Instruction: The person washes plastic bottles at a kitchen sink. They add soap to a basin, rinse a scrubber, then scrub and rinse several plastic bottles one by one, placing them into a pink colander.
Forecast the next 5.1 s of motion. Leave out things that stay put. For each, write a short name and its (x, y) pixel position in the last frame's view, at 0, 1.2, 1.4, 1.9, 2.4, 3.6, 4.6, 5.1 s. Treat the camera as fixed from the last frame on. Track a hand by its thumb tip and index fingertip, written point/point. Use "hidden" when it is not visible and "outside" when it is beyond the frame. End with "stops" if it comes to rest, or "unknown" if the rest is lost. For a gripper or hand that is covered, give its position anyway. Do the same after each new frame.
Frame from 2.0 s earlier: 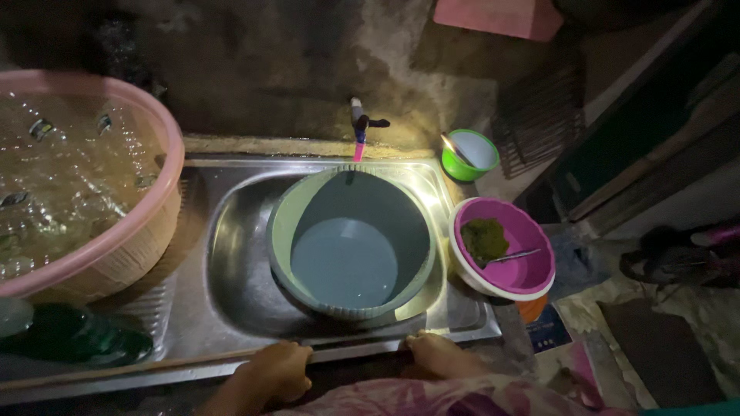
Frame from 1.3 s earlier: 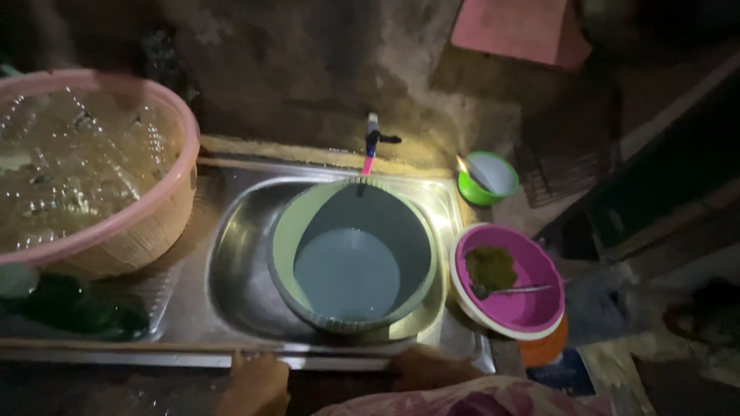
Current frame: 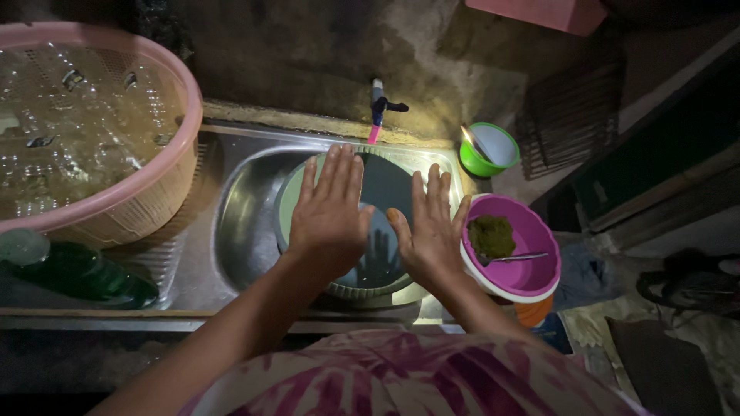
green dish soap bottle: (79, 273) (79, 273) (79, 273) (79, 273) (79, 273) (64, 273) (394, 224) (482, 255)
left hand: (370, 208)/(353, 156) (351, 219)/(335, 174) (351, 221)/(336, 176) (358, 233)/(347, 200) (389, 248)/(391, 231) (107, 241)/(1, 248) (374, 208)/(382, 138) (482, 227)/(461, 235)
right hand: (393, 214)/(421, 172) (374, 223)/(397, 186) (372, 228)/(395, 190) (388, 238)/(397, 220) (485, 240)/(491, 252) (332, 274)/(336, 261) (379, 268)/(376, 212) (474, 243)/(453, 235)

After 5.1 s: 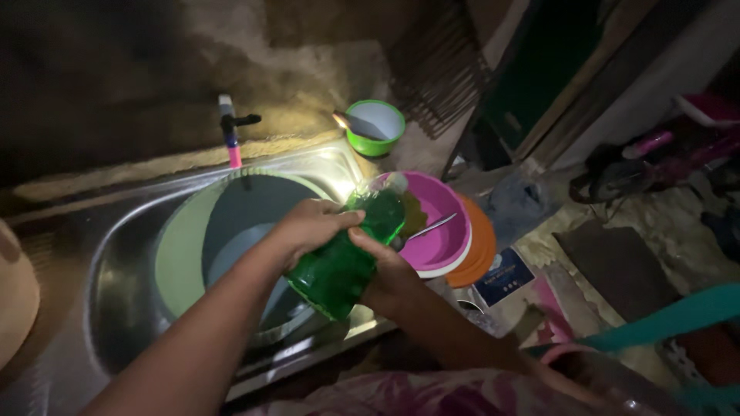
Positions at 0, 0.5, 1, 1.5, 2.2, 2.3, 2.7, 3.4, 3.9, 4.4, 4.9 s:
green dish soap bottle: (350, 252) (369, 240) (370, 235) (368, 239) (362, 240) (349, 240) (248, 258) outside outside outside outside
left hand: (361, 215)/(351, 228) (372, 207)/(354, 225) (375, 206)/(355, 219) (374, 210)/(351, 221) (363, 231)/(334, 216) (356, 242)/(345, 219) (272, 272)/(254, 234) (9, 412)/outside outside outside outside
right hand: (358, 234)/(341, 232) (378, 219)/(349, 221) (380, 219)/(358, 215) (379, 217)/(353, 216) (350, 253)/(347, 240) (334, 263)/(333, 239) (261, 300)/(269, 238) (183, 329)/(197, 296) (133, 350)/(149, 330) outside outside

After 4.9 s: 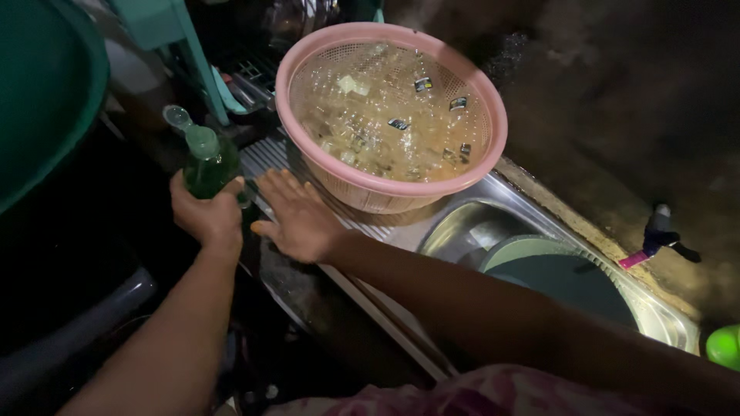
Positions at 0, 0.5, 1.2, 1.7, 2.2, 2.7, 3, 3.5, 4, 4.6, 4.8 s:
green dish soap bottle: (213, 171) (206, 171) (243, 178) hidden hidden hidden hidden hidden hidden hidden hidden
magenta bowl with white rim: outside outside outside outside outside (672, 382) (605, 339) (616, 334) (626, 331) (621, 328) (620, 327)
olive green scrubber: outside outside outside outside outside (621, 357) (568, 320) (582, 315) (592, 313) stops
metal spoon: outside outside outside outside outside (682, 402) (616, 355) (632, 348) (640, 345) stops
black tap handle: (680, 247) (680, 247) (680, 247) (680, 247) (680, 247) (680, 247) (680, 247) (700, 267) (693, 266) stops
left hand: (240, 181)/(199, 166) (232, 180)/(205, 168) (385, 259)/(353, 223) (604, 399)/(599, 363) outside (624, 401)/(608, 376) (552, 346)/(547, 337) (563, 337)/(563, 329) (575, 335)/(570, 323) stops
right hand: (253, 227)/(262, 176) (259, 232)/(269, 182) (390, 266)/(396, 236) outside outside outside (678, 384)/(714, 399) (695, 281)/outside (719, 280)/(719, 279) stops

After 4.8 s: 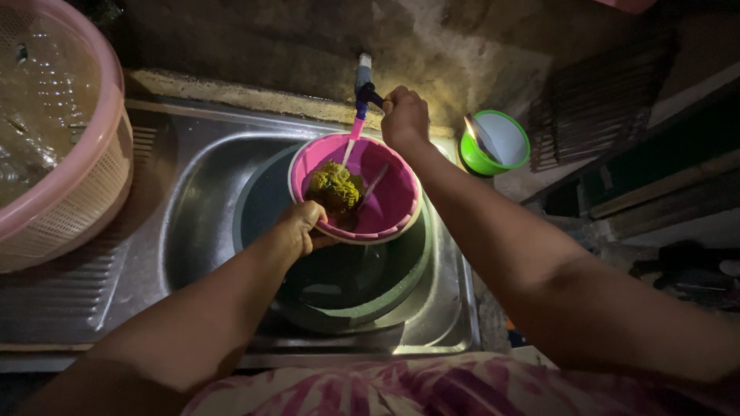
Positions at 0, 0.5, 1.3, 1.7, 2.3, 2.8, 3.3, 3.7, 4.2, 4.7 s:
magenta bowl with white rim: (355, 187) (355, 193) (417, 220) (504, 294) (524, 307) (527, 307) (524, 313) stops
olive green scrubber: (333, 187) (334, 193) (395, 213) (475, 278) (495, 293) (497, 294) (479, 279) (490, 265) (471, 287) (481, 301)
metal spoon: (367, 194) (365, 201) (460, 258) (516, 292) (516, 311) (512, 287) (423, 267) (425, 286) (426, 292) (448, 297)
left hand: (325, 219)/(325, 213) (324, 224)/(325, 216) (372, 234)/(378, 218) (450, 294)/(445, 281) (470, 350)/(475, 340) (470, 298)/(446, 288) (434, 265)/(430, 262) (434, 276)/(438, 280) (435, 317)/(440, 295) (450, 292)/(458, 307)
right hand: (388, 103)/(390, 103) (390, 103)/(390, 99) (434, 225)/(430, 226) (551, 312)/(544, 308) (523, 331)/(507, 320) (522, 309)/(515, 303) (482, 271)/(485, 265) (471, 271)/(494, 252) (474, 280)/(462, 283) (470, 282)/(469, 296)

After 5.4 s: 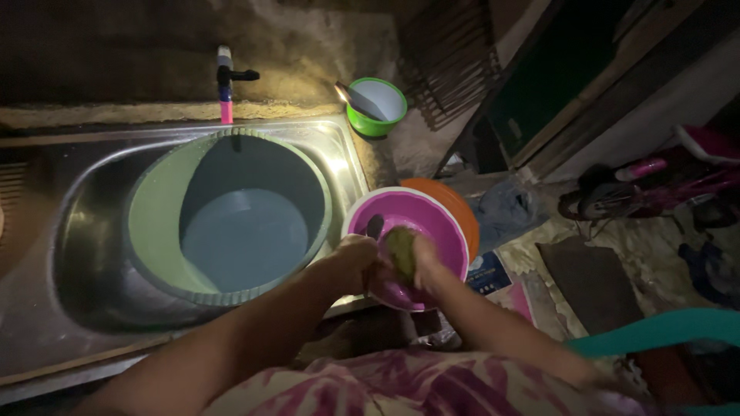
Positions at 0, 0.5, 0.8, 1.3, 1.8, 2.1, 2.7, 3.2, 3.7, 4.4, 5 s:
olive green scrubber: (400, 250) (401, 230) (402, 225) (420, 240) (406, 227) (407, 246) (397, 265) (397, 265) (397, 265) hidden hidden
metal spoon: (370, 243) (385, 240) (394, 239) (409, 237) (387, 209) (349, 167) (259, 220) (194, 239) (218, 220) (253, 195) (255, 196)
black tap handle: (242, 75) (242, 75) (242, 75) (242, 75) (242, 75) (242, 75) (242, 75) (253, 78) (248, 89) stops
left hand: (378, 257)/(381, 260) (406, 260)/(406, 264) (399, 253)/(402, 255) (408, 267)/(406, 265) (393, 188)/(393, 201) (333, 135)/(342, 146) (259, 199)/(264, 198) (191, 220)/(197, 214) (213, 197)/(224, 197) (236, 153)/(251, 160) (238, 154)/(252, 161)
right hand: (408, 231)/(391, 243) (406, 213)/(403, 210) (394, 226)/(392, 211) (417, 215)/(406, 218) (390, 220)/(390, 206) (388, 242)/(396, 226) (322, 172)/(332, 168) (255, 88)/(262, 78) (259, 90)/(263, 89) (239, 151)/(241, 151) (237, 149)/(237, 138)

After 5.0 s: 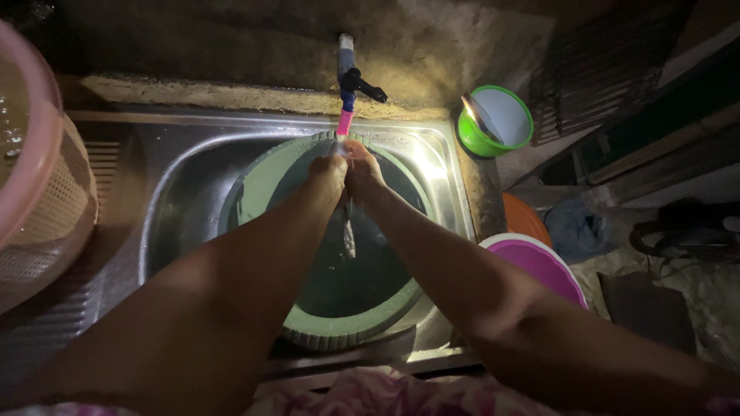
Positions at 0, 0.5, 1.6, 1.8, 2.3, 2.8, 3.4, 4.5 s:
metal spoon: (346, 205) (346, 201) (349, 202) (350, 201) (351, 201) (352, 201) (348, 203) (345, 162)
left hand: (336, 158)/(348, 167) (337, 156)/(348, 166) (337, 154)/(347, 165) (337, 155)/(347, 165) (337, 154)/(346, 165) (337, 154)/(346, 166) (342, 152)/(350, 164) (344, 157)/(346, 151)
right hand: (337, 155)/(338, 142) (336, 152)/(337, 139) (334, 159)/(337, 149) (334, 153)/(333, 148) (335, 159)/(337, 152) (338, 162)/(338, 157) (377, 100)/(372, 111) (342, 178)/(338, 168)

